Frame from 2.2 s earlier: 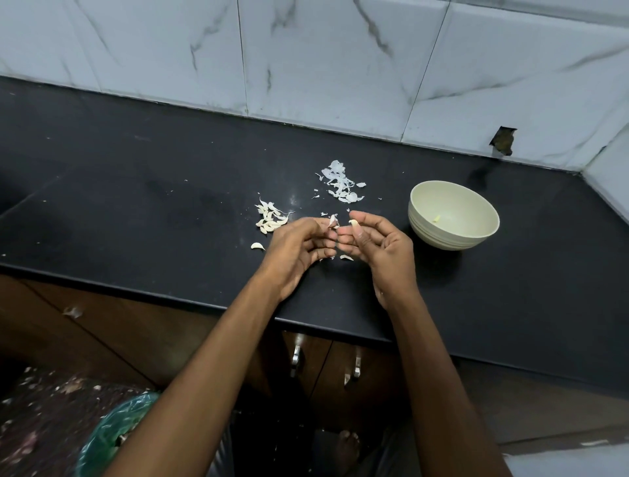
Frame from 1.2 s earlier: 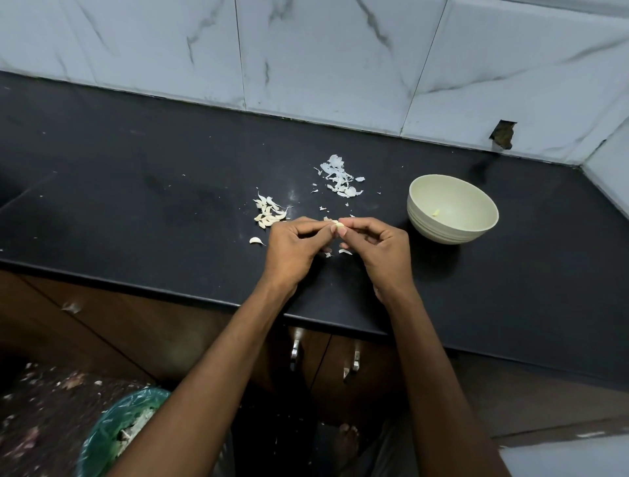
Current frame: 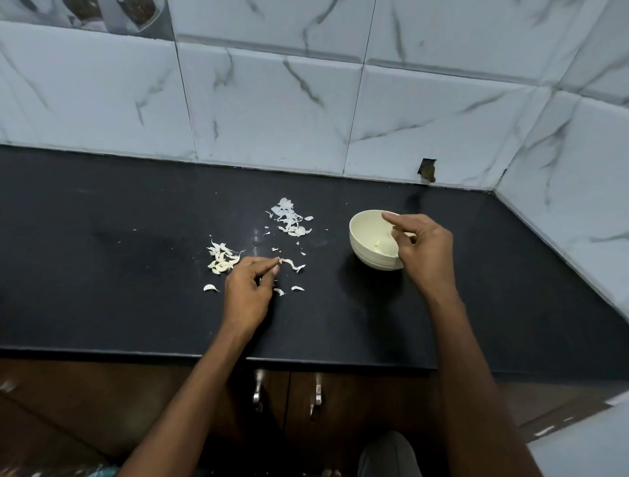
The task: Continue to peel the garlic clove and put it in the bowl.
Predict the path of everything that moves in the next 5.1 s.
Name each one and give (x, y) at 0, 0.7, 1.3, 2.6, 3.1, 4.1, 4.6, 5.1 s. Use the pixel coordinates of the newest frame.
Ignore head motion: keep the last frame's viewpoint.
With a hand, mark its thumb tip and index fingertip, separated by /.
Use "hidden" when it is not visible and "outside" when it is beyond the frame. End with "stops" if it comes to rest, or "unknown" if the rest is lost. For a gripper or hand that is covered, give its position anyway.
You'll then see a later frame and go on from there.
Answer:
garlic clove: hidden hidden hidden (274, 255) (293, 250) (292, 259) (292, 264) (285, 264)
left hand: (273, 268)/(277, 260) (250, 254)/(246, 233) (170, 246)/(197, 246) (256, 254)/(258, 246) (284, 254)/(286, 253) (287, 262)/(289, 259) (286, 270)/(292, 265) (281, 271)/(288, 272)
right hand: (397, 232)/(385, 213) (345, 264)/(328, 249) (270, 218)/(265, 232) (275, 258)/(275, 252) (293, 253)/(296, 250) (297, 264)/(296, 255) (301, 268)/(294, 260) (299, 271)/(288, 265)

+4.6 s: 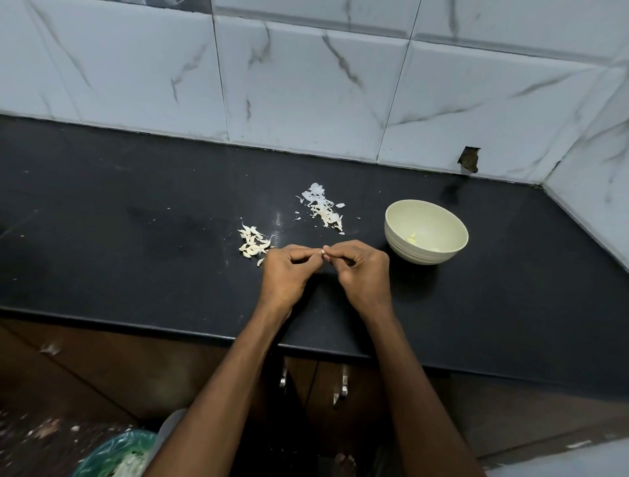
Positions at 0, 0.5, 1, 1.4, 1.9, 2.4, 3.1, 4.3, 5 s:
garlic clove: (323, 252) (317, 252) (318, 247) (316, 249) (343, 234) (332, 244) (325, 246) (320, 251) (320, 252)
left hand: (318, 258)/(324, 253) (312, 259)/(320, 260) (310, 251)/(319, 251) (312, 254)/(315, 252) (314, 244)/(311, 241) (323, 250)/(322, 243) (319, 255)/(321, 250) (315, 258)/(321, 254) (314, 257)/(318, 253)
right hand: (333, 257)/(326, 249) (330, 260)/(320, 253) (322, 254)/(323, 243) (321, 253)/(318, 244) (342, 240)/(341, 230) (333, 247)/(331, 236) (328, 253)/(328, 239) (326, 255)/(324, 240) (330, 256)/(323, 244)

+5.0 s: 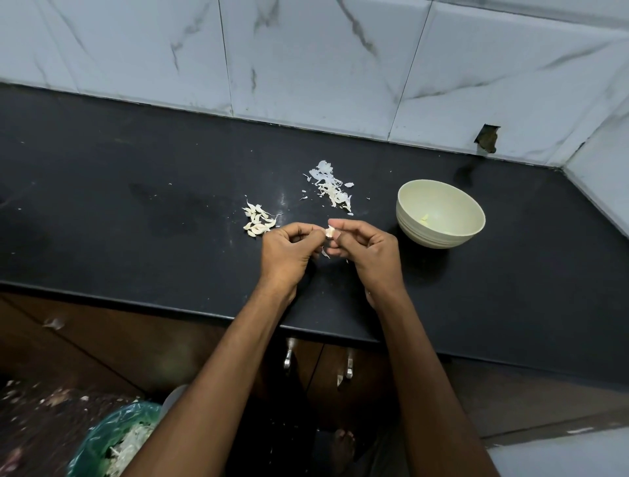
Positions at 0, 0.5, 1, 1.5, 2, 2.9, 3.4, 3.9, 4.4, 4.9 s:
garlic clove: (329, 232) (332, 231) (348, 238) (441, 227) stops
left hand: (322, 237)/(326, 234) (324, 236)/(326, 237) (320, 234)/(320, 236) (328, 202)/(330, 200) (286, 200)/(313, 178) (239, 223)/(243, 216) (249, 215)/(244, 206) (281, 235)/(258, 197) (248, 244)/(231, 205) (229, 240)/(228, 231)
right hand: (339, 237)/(332, 224) (331, 235)/(336, 226) (349, 242)/(349, 232) (442, 205)/(432, 187) (314, 231)/(305, 235) (271, 224)/(277, 221) (285, 218)/(284, 219) (289, 225)/(275, 217) (271, 222)/(274, 211) (266, 225)/(259, 220)

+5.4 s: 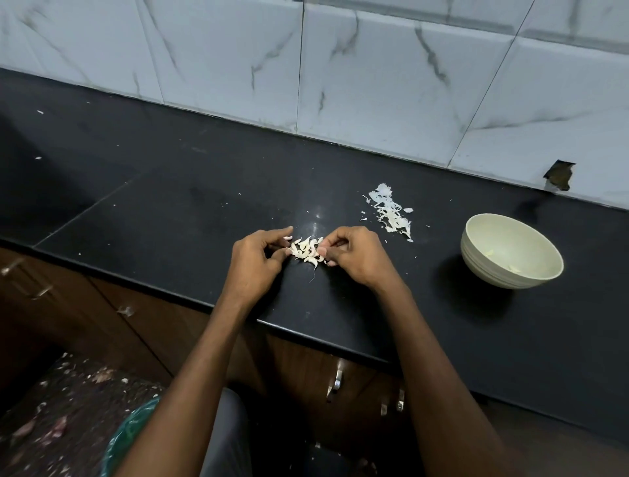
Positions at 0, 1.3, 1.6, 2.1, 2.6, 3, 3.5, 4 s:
garlic clove: (321, 252) (345, 234) (399, 241) (397, 250) (391, 256) (389, 260) (389, 255) (387, 248)
left hand: (284, 251)/(290, 229) (282, 238)/(296, 214) (394, 240)/(398, 240) (396, 252)/(393, 254) (384, 257)/(385, 259) (383, 261)/(387, 263) (384, 258)/(397, 264) (380, 254)/(387, 254)
right hand: (324, 252)/(326, 250) (345, 240)/(352, 239) (400, 248)/(399, 240) (403, 258)/(396, 247) (394, 264)/(396, 251) (396, 269)/(394, 263) (397, 263)/(397, 254) (393, 253)/(394, 248)

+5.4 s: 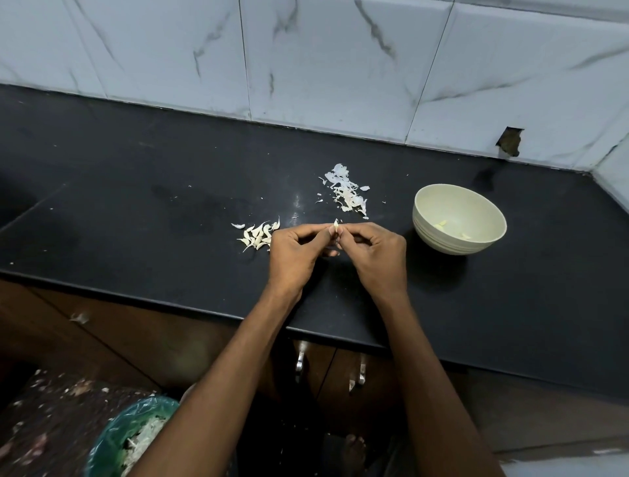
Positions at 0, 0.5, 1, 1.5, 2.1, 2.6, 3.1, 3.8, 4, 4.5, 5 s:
garlic clove: (336, 225) (336, 227) (336, 227) (339, 225) (337, 225) (338, 225) (336, 230) (333, 227) (337, 229) (335, 234) (407, 212)
right hand: (340, 229)/(337, 226) (344, 231)/(339, 227) (345, 229)/(338, 231) (343, 229)/(338, 232) (340, 229)/(333, 231) (344, 227)/(337, 231) (340, 230)/(335, 237) (361, 211)/(362, 205) (360, 207)/(357, 207) (343, 233)/(341, 226) (417, 214)/(417, 216)

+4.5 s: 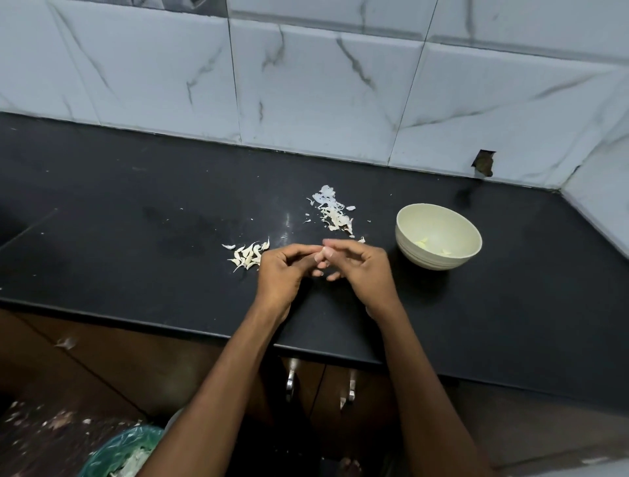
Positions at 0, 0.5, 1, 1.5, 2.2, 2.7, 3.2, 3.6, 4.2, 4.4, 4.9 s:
garlic clove: (323, 253) (389, 231) hidden hidden hidden hidden hidden hidden hidden hidden hidden
garlic clove: hidden hidden hidden hidden (248, 249) (289, 237) (332, 239) (329, 244) (328, 251) stops
left hand: (321, 256)/(322, 251) (320, 257)/(324, 254) (311, 250)/(314, 242) (223, 249)/(224, 241) (228, 256)/(236, 247) (278, 247)/(276, 234) (329, 248)/(333, 249) (327, 248)/(329, 247) (326, 257)/(328, 253) (325, 259)/(332, 256) (324, 258)/(329, 263)
right hand: (331, 252)/(328, 245) (398, 233)/(398, 235) (448, 212)/(437, 199) (275, 249)/(261, 242) (250, 254)/(255, 251) (296, 244)/(293, 243) (336, 243)/(336, 241) (333, 253)/(335, 247) (332, 257)/(334, 248) (331, 260)/(332, 249) (329, 260)/(327, 252)

